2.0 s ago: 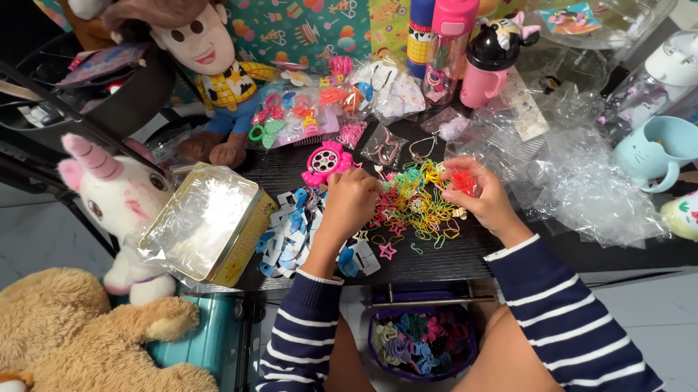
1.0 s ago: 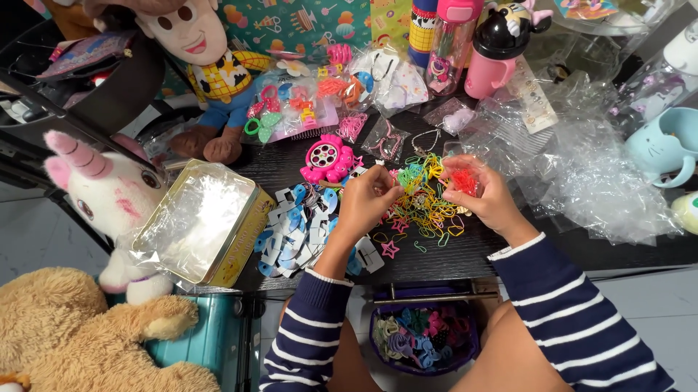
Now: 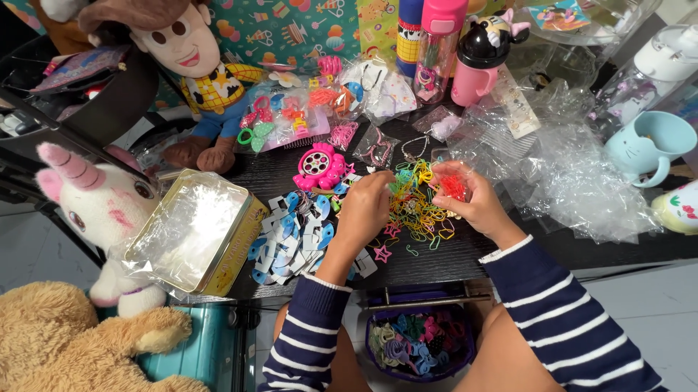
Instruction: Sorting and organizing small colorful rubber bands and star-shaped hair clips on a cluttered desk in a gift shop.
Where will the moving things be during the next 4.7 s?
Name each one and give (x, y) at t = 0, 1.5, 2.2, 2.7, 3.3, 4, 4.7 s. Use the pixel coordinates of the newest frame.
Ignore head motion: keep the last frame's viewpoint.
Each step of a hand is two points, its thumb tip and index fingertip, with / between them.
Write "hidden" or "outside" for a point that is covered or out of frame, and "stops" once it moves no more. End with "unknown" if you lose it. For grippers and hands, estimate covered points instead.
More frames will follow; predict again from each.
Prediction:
small clear bag of red clips: (452, 187) (445, 190) (446, 190) (446, 190) (436, 197) (448, 183) (456, 180)
left hand: (385, 190)/(396, 179) (401, 199)/(400, 198) (407, 202)/(406, 204) (405, 206)/(406, 207) (421, 179)/(425, 175) (409, 179)/(414, 156) (400, 198)/(410, 196)
right hand: (432, 202)/(435, 168) (427, 209)/(432, 175) (427, 207)/(431, 174) (427, 208)/(431, 174) (418, 214)/(424, 182) (432, 195)/(437, 165) (439, 190)/(446, 161)

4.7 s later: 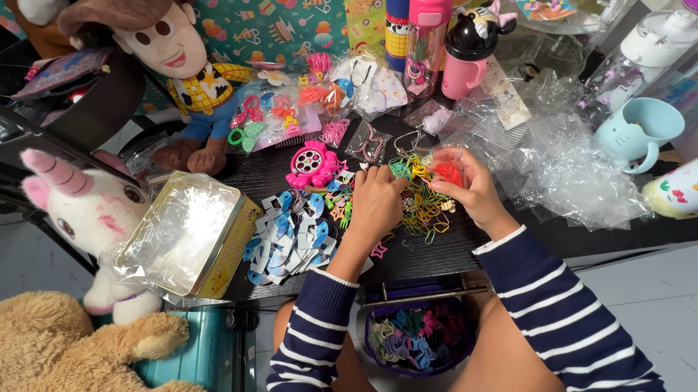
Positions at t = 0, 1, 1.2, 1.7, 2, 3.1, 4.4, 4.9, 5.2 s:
small clear bag of red clips: (447, 173) (439, 177) (432, 183) (437, 175) (443, 176) (441, 178) (415, 190) (407, 191) (405, 189)
left hand: (392, 193)/(402, 191) (381, 163)/(384, 159) (395, 167)/(397, 162) (377, 166)/(383, 160) (394, 197)/(388, 190) (391, 195)/(398, 190) (396, 172)/(402, 167) (387, 179)/(392, 177) (396, 189)/(365, 150)
right hand: (431, 184)/(437, 154) (423, 191)/(426, 158) (416, 201)/(418, 167) (419, 187)/(420, 160) (426, 185)/(430, 157) (423, 188)/(427, 160) (401, 212)/(401, 179) (397, 210)/(395, 180) (392, 198)/(393, 173)

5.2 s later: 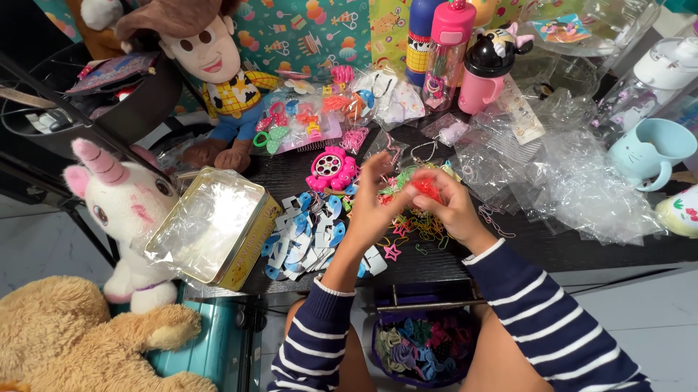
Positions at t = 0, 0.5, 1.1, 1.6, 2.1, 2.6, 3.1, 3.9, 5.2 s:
small clear bag of red clips: (423, 191) (380, 203) (304, 211) (298, 220) (324, 218) (325, 210) (323, 198) (335, 202) (356, 202)
left hand: (416, 189)/(388, 153) (382, 184)/(377, 168) (322, 210)/(316, 200) (319, 218)/(312, 207) (346, 219)/(337, 205) (350, 209)/(341, 197) (340, 195)/(330, 187) (361, 205)/(343, 185) (379, 205)/(368, 189)
right hand: (410, 199)/(411, 177) (395, 222)/(391, 184) (391, 197)/(391, 190) (367, 186)/(368, 186) (371, 171)/(371, 168) (374, 180)/(366, 182) (374, 205)/(373, 201) (375, 182)/(374, 180) (360, 176)/(360, 178)

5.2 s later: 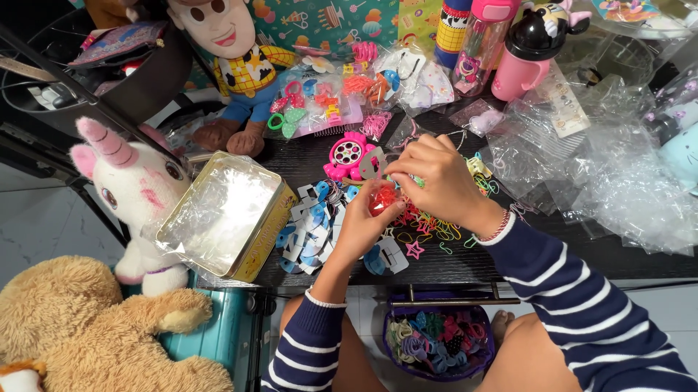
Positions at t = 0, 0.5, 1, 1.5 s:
small clear bag of red clips: (382, 198) (359, 194) (370, 193) (390, 195)
small red star clip: hidden hidden (429, 191) (426, 176)
left hand: (407, 203)/(394, 184) (380, 194)/(364, 174) (390, 197)/(375, 177) (410, 202)/(400, 182)
right hand: (391, 173)/(390, 175) (432, 209)/(414, 202) (431, 190)/(429, 192) (432, 176)/(424, 174)

